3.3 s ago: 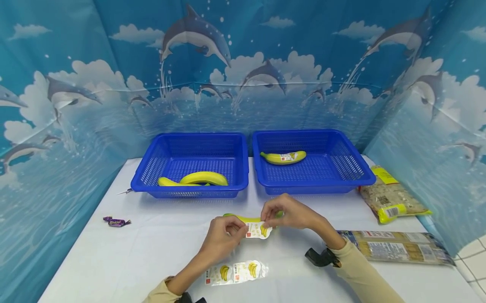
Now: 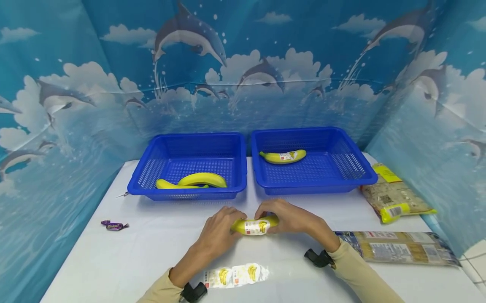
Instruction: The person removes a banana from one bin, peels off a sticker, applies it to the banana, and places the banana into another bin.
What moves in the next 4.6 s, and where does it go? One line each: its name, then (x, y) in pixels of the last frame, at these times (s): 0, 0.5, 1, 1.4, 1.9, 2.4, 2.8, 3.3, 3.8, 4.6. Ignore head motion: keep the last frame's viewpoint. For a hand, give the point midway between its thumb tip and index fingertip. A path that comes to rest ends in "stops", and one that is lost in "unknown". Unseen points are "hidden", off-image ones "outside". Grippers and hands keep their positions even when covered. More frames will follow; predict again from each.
yellow banana with green tips: (253, 226) (258, 226) (263, 220) (279, 217) (288, 200) (290, 179) (287, 167) (282, 162) (282, 160) (283, 167)
white banana sticker: (257, 227) (261, 227) (270, 224) (288, 220) (298, 202) (300, 182) (295, 170) (289, 162) (289, 160) (288, 166)
left hand: (251, 225) (254, 226) (255, 212) (254, 200) (269, 198) (271, 191) stops
right hand: (269, 228) (273, 225) (282, 219) (299, 215) (310, 198) (311, 179) (308, 166) (303, 159) (301, 159) (302, 164)

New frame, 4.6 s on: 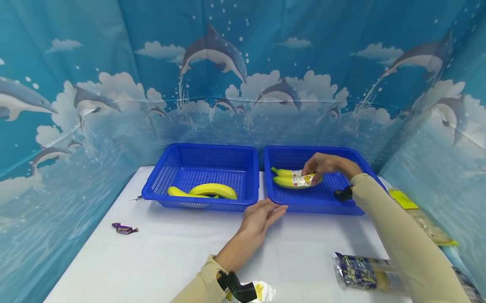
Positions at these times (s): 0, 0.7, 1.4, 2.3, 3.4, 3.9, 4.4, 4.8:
left hand: (283, 203) (281, 203) (281, 204) (277, 211) (175, 169) (154, 181) (154, 187) (154, 186)
right hand: (314, 181) (316, 181) (316, 181) (314, 166) (270, 173) (250, 174) (242, 170) (235, 170)

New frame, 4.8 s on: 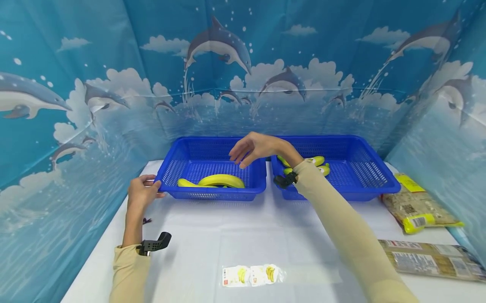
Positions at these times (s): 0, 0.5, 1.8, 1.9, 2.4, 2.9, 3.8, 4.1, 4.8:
yellow banana with green stem: (222, 180) (222, 180) (222, 180) (222, 180) (222, 180) (223, 179) (226, 167) (232, 163) (243, 167)
right hand: (242, 161) (237, 162) (226, 168) (226, 169) (228, 174) (230, 176) (232, 160) (236, 157) (249, 159)

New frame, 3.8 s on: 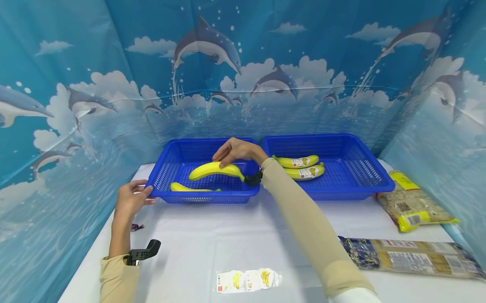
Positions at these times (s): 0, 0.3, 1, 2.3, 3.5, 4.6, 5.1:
yellow banana with green stem: (217, 169) (223, 165) (234, 169) (264, 201) (270, 229) stops
left hand: (157, 185) (156, 185) (155, 185) (155, 185) (221, 236) (249, 284) (256, 283)
right hand: (225, 162) (228, 159) (241, 161) (273, 192) (278, 219) (276, 225) (276, 224)

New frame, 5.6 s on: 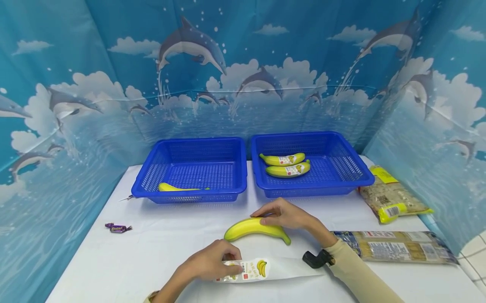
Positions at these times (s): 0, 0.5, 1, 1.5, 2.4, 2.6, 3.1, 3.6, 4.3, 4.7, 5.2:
white banana sticker: (255, 269) (258, 265) (258, 255) (262, 245) (261, 245) (261, 245) (264, 247) (266, 246) (265, 244) stops
clear sticker backing strip: (270, 268) (272, 262) (270, 252) (270, 246) (269, 246) (269, 246) (271, 247) (272, 247) (269, 249) (272, 258) (270, 285)
left hand: (249, 271) (252, 266) (255, 258) (259, 246) (256, 243) (256, 242) (256, 243) (257, 245) (260, 250) (260, 254) (259, 273)
right hand: (264, 220) (265, 214) (264, 234) (264, 247) (262, 242) (264, 243) (263, 243) (265, 242) (266, 235) stops

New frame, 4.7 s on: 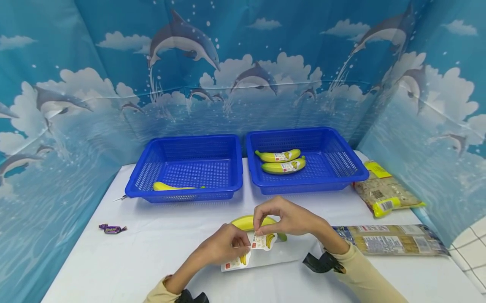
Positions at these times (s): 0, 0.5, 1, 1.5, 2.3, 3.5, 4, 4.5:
white banana sticker: (264, 241) (264, 240) (265, 239) (264, 239) (261, 240) (251, 223) stops
clear sticker backing strip: (269, 255) (267, 282) (266, 260) (267, 268) stops
left hand: (257, 252) (256, 270) (239, 260) (246, 267) (257, 240) (247, 223) stops
right hand: (263, 233) (264, 233) (264, 231) (263, 232) (258, 233) (262, 217) stops

